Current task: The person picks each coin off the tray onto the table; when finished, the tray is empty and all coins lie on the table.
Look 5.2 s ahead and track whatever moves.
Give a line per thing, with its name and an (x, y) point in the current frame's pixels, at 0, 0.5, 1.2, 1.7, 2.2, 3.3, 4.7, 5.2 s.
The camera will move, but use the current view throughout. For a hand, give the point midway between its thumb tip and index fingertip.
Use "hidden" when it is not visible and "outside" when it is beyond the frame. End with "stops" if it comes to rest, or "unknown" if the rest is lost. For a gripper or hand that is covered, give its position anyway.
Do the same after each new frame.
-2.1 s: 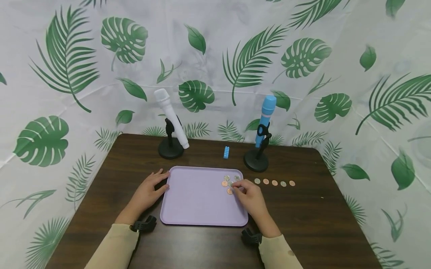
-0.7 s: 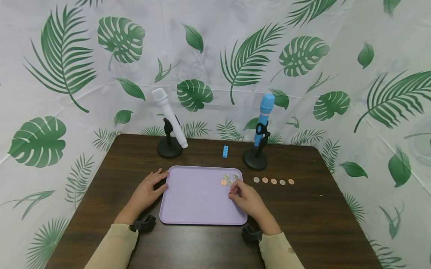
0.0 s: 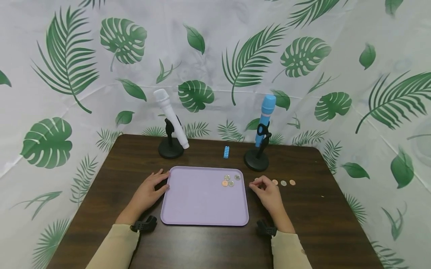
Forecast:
silver coin: (230, 183) (230, 183) (230, 183) (230, 183) (230, 183) (230, 184) (229, 194) (228, 195)
right hand: (253, 185) (260, 189) (261, 188) (261, 188) (270, 179) (232, 188) (230, 194) (229, 196)

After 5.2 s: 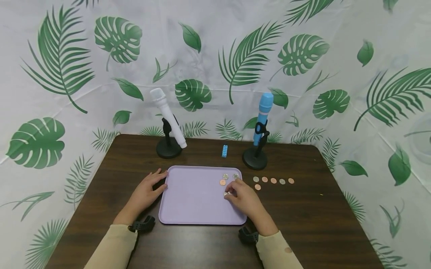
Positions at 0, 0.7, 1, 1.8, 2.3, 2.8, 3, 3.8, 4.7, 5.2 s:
silver coin: (226, 194) (226, 196) (227, 199) (233, 189) (238, 182) (262, 181) (269, 184) (267, 187) stops
right hand: (227, 195) (227, 197) (228, 200) (229, 201) (240, 185) (264, 181) (271, 184) stops

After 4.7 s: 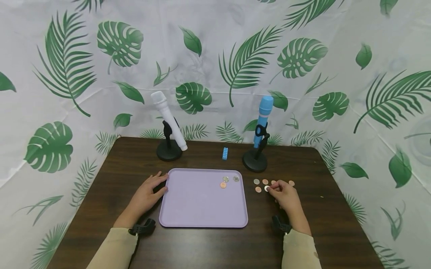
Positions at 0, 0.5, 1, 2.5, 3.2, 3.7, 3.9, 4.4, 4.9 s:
silver coin: (236, 179) (236, 179) (236, 179) (234, 188) (233, 190) (231, 189) (235, 190) (256, 184) (282, 183)
right hand: (271, 189) (272, 189) (280, 179) (235, 191) (233, 192) (233, 191) (237, 191) (259, 185) (286, 183)

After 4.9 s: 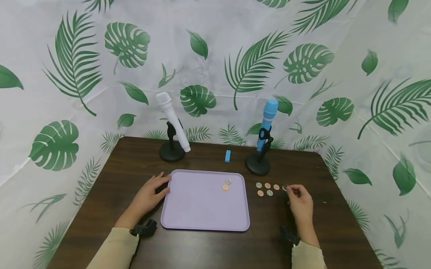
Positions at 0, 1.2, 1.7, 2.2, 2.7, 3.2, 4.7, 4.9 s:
silver coin: (286, 188) (282, 193) stops
copper coin: (226, 188) (226, 188) (226, 188) (226, 188) (226, 188) (227, 196) (272, 191) (290, 190)
right hand: (289, 187) (287, 194) (285, 195) (292, 187) (246, 186) (230, 196) (275, 190) (291, 190)

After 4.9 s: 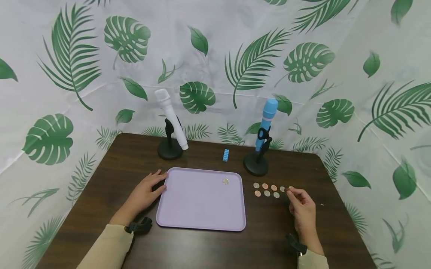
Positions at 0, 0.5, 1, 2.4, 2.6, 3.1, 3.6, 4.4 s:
silver coin: (226, 181) (226, 181) (226, 181) (226, 181) (226, 181) (226, 184) (236, 183) (253, 182)
right hand: (288, 190) (288, 191) (287, 195) (248, 179) (233, 184) (227, 185) (229, 185) (251, 182)

